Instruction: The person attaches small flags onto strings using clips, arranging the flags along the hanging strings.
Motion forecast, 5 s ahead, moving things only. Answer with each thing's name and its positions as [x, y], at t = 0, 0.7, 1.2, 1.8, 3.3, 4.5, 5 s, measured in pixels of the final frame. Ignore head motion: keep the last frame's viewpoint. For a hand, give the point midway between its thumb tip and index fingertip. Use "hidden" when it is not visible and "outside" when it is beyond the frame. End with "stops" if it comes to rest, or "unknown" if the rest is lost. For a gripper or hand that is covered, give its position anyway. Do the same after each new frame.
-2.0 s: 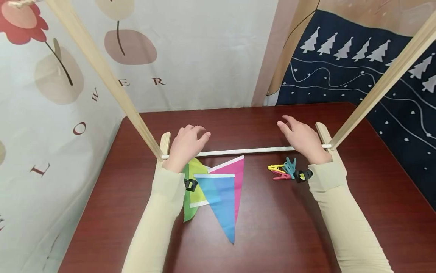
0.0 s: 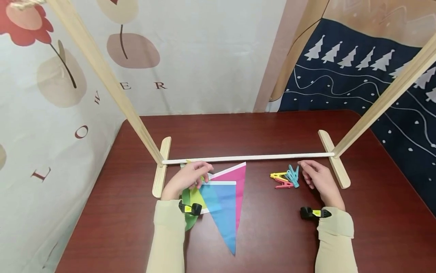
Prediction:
left hand: [206, 170] [208, 174] [204, 181] [205, 178] [202, 179] stops
right hand: [295, 164] [299, 161] [295, 163] [287, 166] [288, 168] stops

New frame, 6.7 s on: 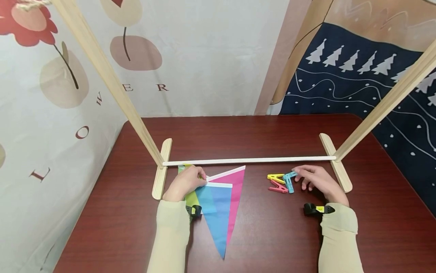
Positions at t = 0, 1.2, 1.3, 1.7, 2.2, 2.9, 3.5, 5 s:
blue triangular flag: [217, 209] [218, 207] [218, 207] [218, 206] [218, 206] [224, 200] [224, 200] [228, 181]
left hand: [199, 181] [194, 183] [192, 183] [191, 184] [189, 185] [191, 185] [192, 184] [192, 176]

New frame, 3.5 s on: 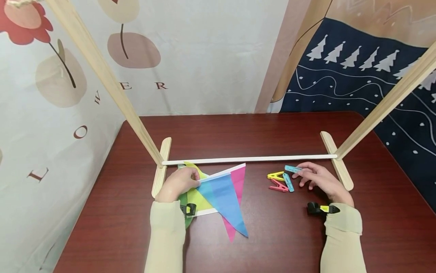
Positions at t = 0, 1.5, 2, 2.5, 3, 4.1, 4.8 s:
blue triangular flag: [224, 199] [228, 180] [227, 175] [226, 176] [227, 175] [225, 172] [222, 170]
left hand: [191, 183] [192, 176] [191, 171] [189, 169] [190, 170] [187, 163] [184, 160]
right hand: [293, 171] [292, 170] [296, 169] [300, 166] stops

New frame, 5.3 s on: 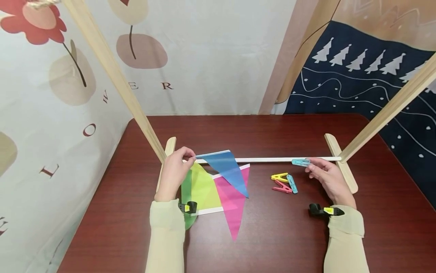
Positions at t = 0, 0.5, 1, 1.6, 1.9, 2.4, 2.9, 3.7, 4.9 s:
blue triangular flag: [225, 169] [223, 165] [221, 164] [221, 161] [218, 170] [203, 164] [199, 163] [192, 157] [187, 146]
light blue clothespin: [300, 162] [299, 161] [289, 160] [282, 157] [280, 157] [275, 152] [266, 150] [254, 144] [242, 138]
left hand: [188, 158] [185, 155] [184, 154] [182, 152] [181, 151] [162, 149] [156, 147] [150, 141] [142, 130]
right hand: [303, 163] [301, 162] [292, 160] [284, 157] [282, 155] [276, 150] [267, 148] [255, 141] [241, 136]

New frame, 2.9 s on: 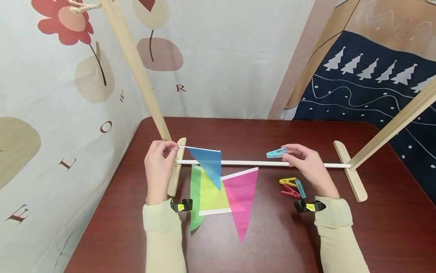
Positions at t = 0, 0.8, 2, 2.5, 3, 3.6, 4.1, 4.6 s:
blue triangular flag: [210, 163] [204, 157] [200, 146] [194, 138] [184, 135] [182, 122] [176, 115] [175, 101]
light blue clothespin: [277, 153] [265, 147] [255, 140] [251, 135] [251, 127] [245, 118] [243, 111] [238, 103]
left hand: [170, 146] [165, 140] [159, 128] [151, 117] [146, 109] [138, 92] [131, 79] [126, 58]
right hand: [278, 151] [266, 144] [254, 138] [250, 133] [248, 127] [243, 116] [240, 109] [236, 102]

